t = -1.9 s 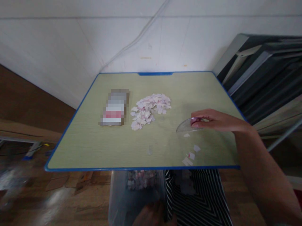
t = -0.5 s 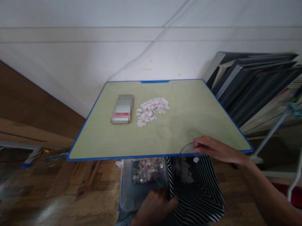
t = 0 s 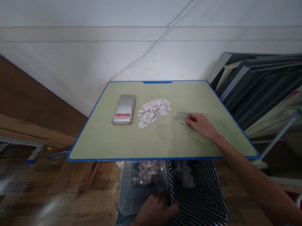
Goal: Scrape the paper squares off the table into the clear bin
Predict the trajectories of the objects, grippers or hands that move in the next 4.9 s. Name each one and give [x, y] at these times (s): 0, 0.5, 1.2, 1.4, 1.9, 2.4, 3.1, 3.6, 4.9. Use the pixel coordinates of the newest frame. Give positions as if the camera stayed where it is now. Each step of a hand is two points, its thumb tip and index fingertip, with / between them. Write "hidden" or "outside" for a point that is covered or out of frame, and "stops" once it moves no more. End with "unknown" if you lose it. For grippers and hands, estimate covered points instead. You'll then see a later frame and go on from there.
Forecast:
clear plastic protractor: [183, 119] [159, 131] [148, 151] [148, 151] [168, 108] [169, 117] [170, 119] [172, 124] [169, 122]
cluster of white paper squares: [163, 111] [163, 111] [163, 111] [163, 111] [163, 111] [158, 120] [158, 126] [160, 128] [164, 127]
left hand: [170, 207]/[176, 202] [171, 207]/[176, 202] [172, 209]/[177, 203] [172, 208]/[177, 203] [172, 205]/[177, 202] [172, 204]/[177, 201] [169, 198]/[177, 199] [171, 203]/[178, 200] [171, 202]/[178, 200]
right hand: [186, 120]/[189, 124] [165, 132]/[168, 135] [154, 151]/[157, 155] [153, 151]/[157, 154] [169, 110]/[174, 112] [170, 116]/[175, 119] [172, 117]/[177, 120] [173, 122]/[181, 124] [171, 121]/[176, 123]

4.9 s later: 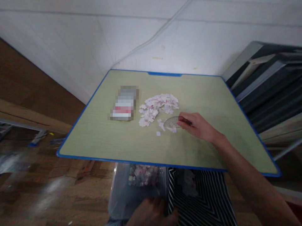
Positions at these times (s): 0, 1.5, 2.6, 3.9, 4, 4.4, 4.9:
clear plastic protractor: [174, 122] [168, 129] [172, 114] [173, 110] [169, 114] [167, 116] [174, 109]
cluster of white paper squares: [168, 127] [174, 135] [177, 138] stops
right hand: [177, 122]/[183, 125] [171, 129]/[177, 132] [175, 115]/[180, 118] [176, 111]/[179, 114] [175, 113]/[178, 116] [173, 114]/[177, 117] [176, 110]/[180, 113]

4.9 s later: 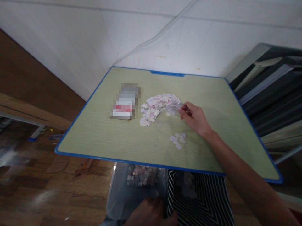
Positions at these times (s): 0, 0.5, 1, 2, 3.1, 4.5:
clear plastic protractor: [176, 109] [173, 110] [172, 110] [179, 118] [166, 121] [160, 131]
right hand: [178, 110]/[181, 114] [176, 111]/[180, 114] [175, 111]/[179, 114] [182, 116]/[187, 119] [169, 120]/[174, 123] [165, 131]/[170, 137]

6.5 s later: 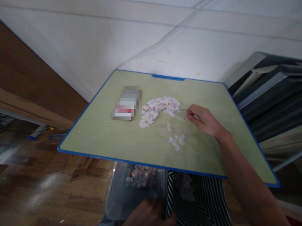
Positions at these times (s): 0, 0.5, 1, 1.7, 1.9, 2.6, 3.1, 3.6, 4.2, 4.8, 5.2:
clear plastic protractor: [184, 116] [186, 119] [186, 119] [187, 116] [186, 118] [188, 125] [192, 123] [192, 120] [194, 121] [190, 125] [193, 124]
right hand: [187, 116]/[191, 121] [187, 119]/[192, 123] [185, 117]/[192, 121] [188, 116]/[194, 120] [188, 118]/[195, 122] [188, 123]/[198, 127] [191, 122]/[200, 126] [193, 120]/[200, 124] [193, 120]/[202, 125] [190, 126]/[198, 130] [194, 123]/[203, 128]

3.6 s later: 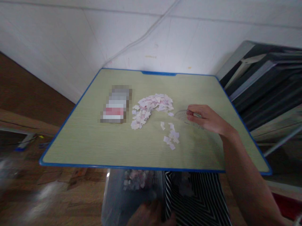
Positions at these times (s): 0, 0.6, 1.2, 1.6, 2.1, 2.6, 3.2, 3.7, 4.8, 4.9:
clear plastic protractor: [186, 117] [188, 117] [184, 122] [186, 121] [189, 119] [186, 114] [185, 119] [185, 116] [170, 123] [169, 124]
right hand: [186, 116]/[194, 120] [187, 116]/[195, 121] [184, 123]/[192, 127] [187, 120]/[197, 124] [189, 119]/[198, 123] [187, 115]/[194, 119] [184, 118]/[193, 123] [185, 117]/[193, 122] [173, 124]/[177, 128] [172, 126]/[177, 130]

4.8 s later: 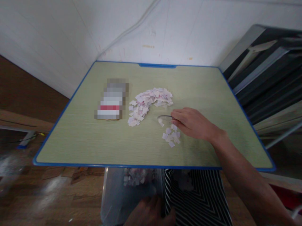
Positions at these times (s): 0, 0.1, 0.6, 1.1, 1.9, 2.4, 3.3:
clear plastic protractor: [169, 119] [168, 120] [172, 135] [189, 142] [197, 164] [203, 166] [180, 106]
cluster of white paper squares: [172, 135] [172, 135] [173, 143] [186, 160] [191, 169] [184, 181] [184, 181]
right hand: [172, 120]/[177, 124] [172, 122]/[177, 126] [174, 136]/[180, 140] [192, 144]/[196, 148] [201, 166]/[205, 173] [209, 165]/[210, 170] [181, 106]/[186, 109]

